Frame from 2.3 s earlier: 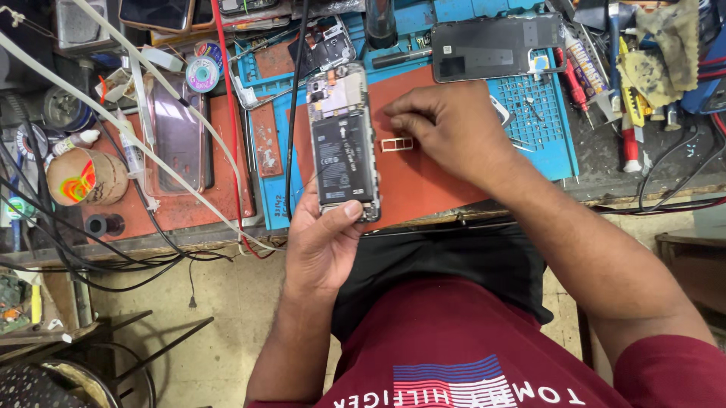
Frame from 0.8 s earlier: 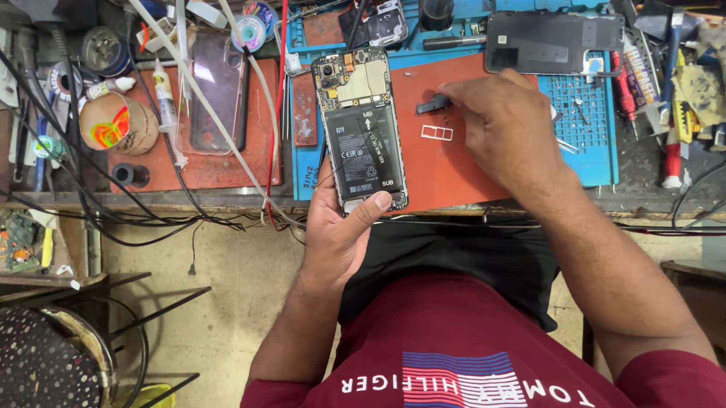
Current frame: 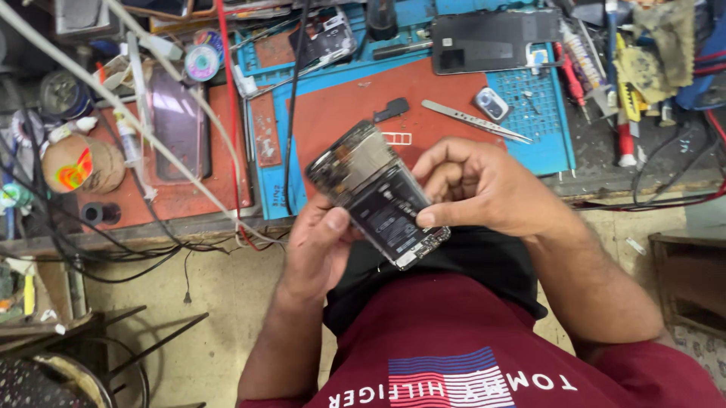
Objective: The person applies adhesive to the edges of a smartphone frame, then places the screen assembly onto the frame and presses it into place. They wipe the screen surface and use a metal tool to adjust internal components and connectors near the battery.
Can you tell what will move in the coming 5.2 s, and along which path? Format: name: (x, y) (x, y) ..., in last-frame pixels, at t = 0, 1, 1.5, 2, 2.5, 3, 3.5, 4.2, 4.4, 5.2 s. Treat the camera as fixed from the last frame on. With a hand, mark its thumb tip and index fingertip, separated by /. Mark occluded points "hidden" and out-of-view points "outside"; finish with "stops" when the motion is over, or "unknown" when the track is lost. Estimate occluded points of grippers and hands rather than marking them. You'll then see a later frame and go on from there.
opened smartphone with exposed battery: (378, 195) (396, 217) (415, 247) (439, 209) (407, 189) (414, 183) (417, 177) (415, 172) stops
metal tweezers: (474, 121) (461, 131) (512, 234) (522, 131) (443, 183) (450, 176) (445, 167) (455, 168) (454, 168) (432, 216)
left hand: (338, 205)/(364, 188) (391, 257)/(379, 208) (405, 259)/(396, 208) (381, 221)/(396, 198) (374, 213)/(383, 186) (375, 213)/(357, 164) (376, 202)/(363, 146) (365, 187)/(380, 176) (376, 186)/(380, 183) (363, 181)/(371, 187)
right hand: (427, 218)/(418, 180) (502, 148)/(505, 124) (499, 233)/(483, 234) (502, 152)/(498, 147) (420, 184)/(423, 174) (428, 174)/(437, 164) (422, 166)/(429, 155) (435, 175)/(458, 166) (433, 176)/(453, 161) (411, 210)/(426, 214)

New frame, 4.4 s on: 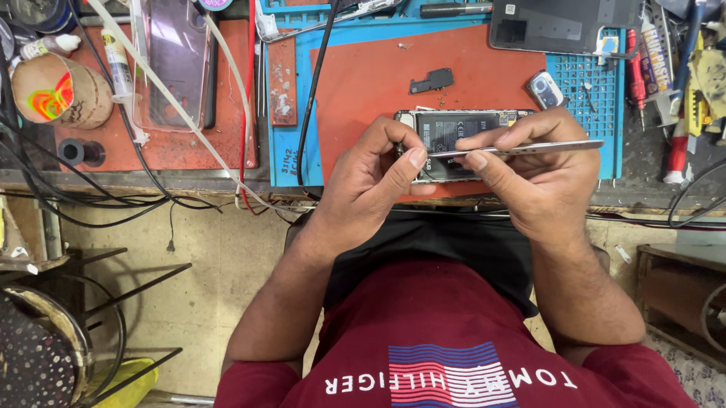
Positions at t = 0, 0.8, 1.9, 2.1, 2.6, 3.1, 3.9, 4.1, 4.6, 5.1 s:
opened smartphone with exposed battery: (465, 145) (462, 147) (458, 148) (459, 149) (453, 106) (407, 89) (396, 102) (396, 103) stops
metal tweezers: (513, 150) (480, 202) (485, 197) (494, 200) (518, 204) (520, 188) (500, 209) (499, 212) (494, 218) (495, 218)
left hand: (418, 156)/(421, 153) (403, 147)/(407, 156) (398, 147)/(405, 155) (394, 147)/(402, 132) (402, 161)/(385, 99) (412, 166)/(377, 99) (415, 174)/(360, 107) stops
right hand: (480, 154)/(510, 141) (448, 190)/(469, 197) (451, 182)/(473, 189) (459, 190)/(489, 193) (488, 198)/(519, 201) (486, 182)/(514, 175) (461, 198)/(490, 200) (457, 199)/(481, 203) (453, 211)/(473, 205) (452, 207)/(473, 207)

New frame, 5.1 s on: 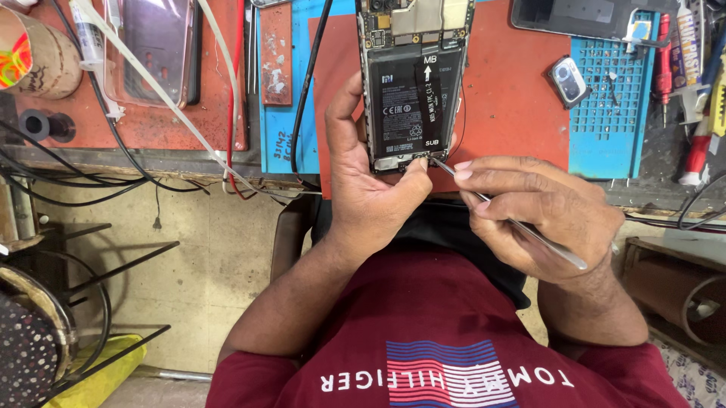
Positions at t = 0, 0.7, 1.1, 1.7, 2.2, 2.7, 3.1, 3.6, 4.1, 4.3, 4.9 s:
opened smartphone with exposed battery: (412, 83) (394, 78) (395, 75) (400, 77) (404, 80) (404, 80) (405, 79) (405, 81) (400, 78) (399, 79) (395, 76)
metal tweezers: (509, 213) (537, 185) (528, 186) (525, 185) (531, 179) (529, 178) (528, 178) (525, 183) (515, 190) (513, 191) (503, 201)
right hand: (463, 199)/(487, 201) (505, 176)/(546, 174) (495, 177)/(535, 179) (493, 176)/(533, 175) (503, 171)/(543, 173) (497, 170)/(537, 175) (498, 169)/(538, 174) (491, 174)/(531, 177) (484, 178)/(522, 179) (480, 180)/(518, 181) (468, 186)/(499, 193)

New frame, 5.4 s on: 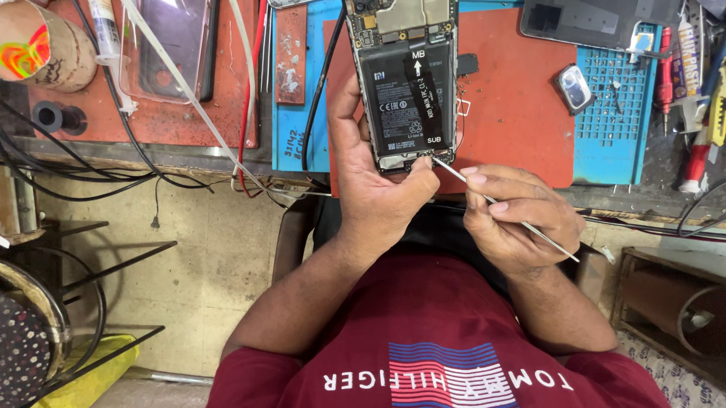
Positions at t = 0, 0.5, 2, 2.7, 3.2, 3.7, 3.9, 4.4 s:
opened smartphone with exposed battery: (405, 79) (406, 81) (403, 81) (393, 80) (393, 82) (408, 82) (415, 86) (436, 93)
metal tweezers: (505, 209) (511, 204) (530, 186) (539, 168) (539, 161) (549, 168) stops
left hand: (430, 160)/(370, 82) (431, 158)/(373, 84) (430, 160)/(368, 86) (425, 156)/(362, 84) (430, 159)/(357, 86) (454, 169)/(443, 138) (452, 155)/(445, 150) (438, 156)/(441, 165)
right hand: (469, 189)/(499, 200) (479, 191)/(513, 195) (501, 175)/(543, 179) (522, 165)/(544, 160) (519, 159)/(545, 154) (522, 163)/(561, 158) stops

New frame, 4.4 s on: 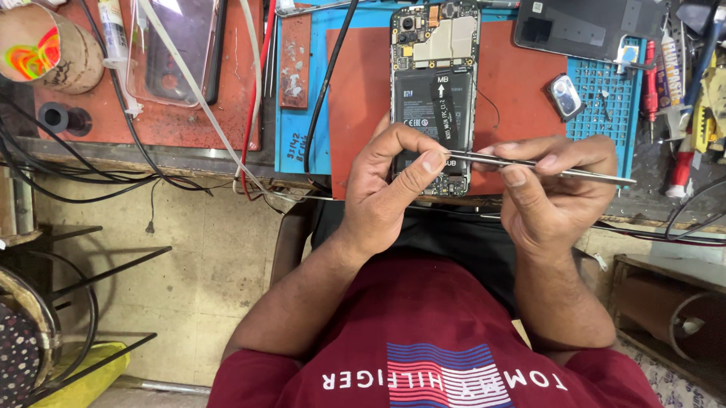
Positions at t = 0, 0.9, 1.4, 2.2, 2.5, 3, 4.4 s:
opened smartphone with exposed battery: (433, 100) (417, 93) (410, 97) (408, 98) stops
metal tweezers: (540, 168) (549, 179) (532, 193) (532, 196) (526, 201) (523, 210) (543, 199)
left hand: (435, 160)/(438, 168) (434, 172)/(427, 130) (431, 180)/(417, 127) (437, 177)/(417, 126) (439, 177)/(416, 126) (438, 177)/(416, 132) (439, 174)/(412, 125)
right hand: (516, 167)/(549, 163) (527, 178)/(556, 177) (507, 187)/(539, 190) (504, 185)/(537, 192) (497, 191)/(532, 195) (494, 198)/(529, 202) (514, 185)/(551, 191)

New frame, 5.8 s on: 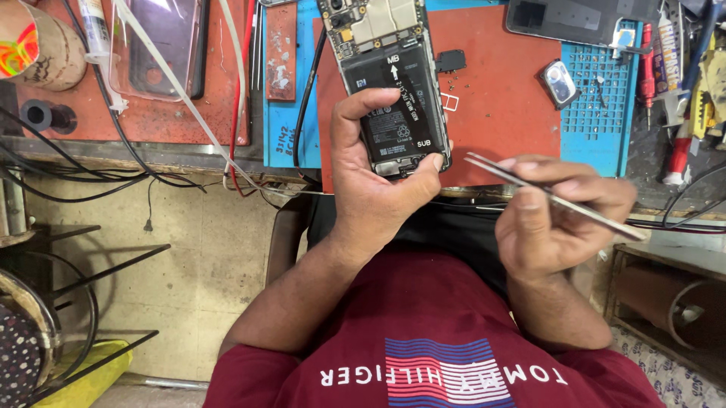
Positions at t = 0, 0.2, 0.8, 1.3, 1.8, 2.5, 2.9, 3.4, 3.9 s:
opened smartphone with exposed battery: (385, 84) (382, 84) (393, 94) (391, 100) (396, 100) (392, 99) (397, 99) (424, 124) (432, 131)
metal tweezers: (555, 197) (597, 174) (567, 121) (501, 140) (512, 137) (507, 135) (582, 139) (551, 101) (556, 102)
left hand: (436, 163)/(393, 107) (439, 161)/(394, 108) (440, 175)/(401, 114) (438, 175)/(402, 115) (440, 175)/(406, 117) (436, 176)/(399, 114) (440, 182)/(402, 114) (445, 207)/(429, 144) (447, 211)/(437, 150)
right hand: (530, 186)/(575, 182) (569, 171)/(587, 150) (550, 122)/(551, 112) (456, 115)/(485, 112) (469, 108)/(499, 108) (465, 108)/(492, 108) (551, 103)/(555, 88) (482, 113)/(480, 107) (486, 124)/(488, 115)

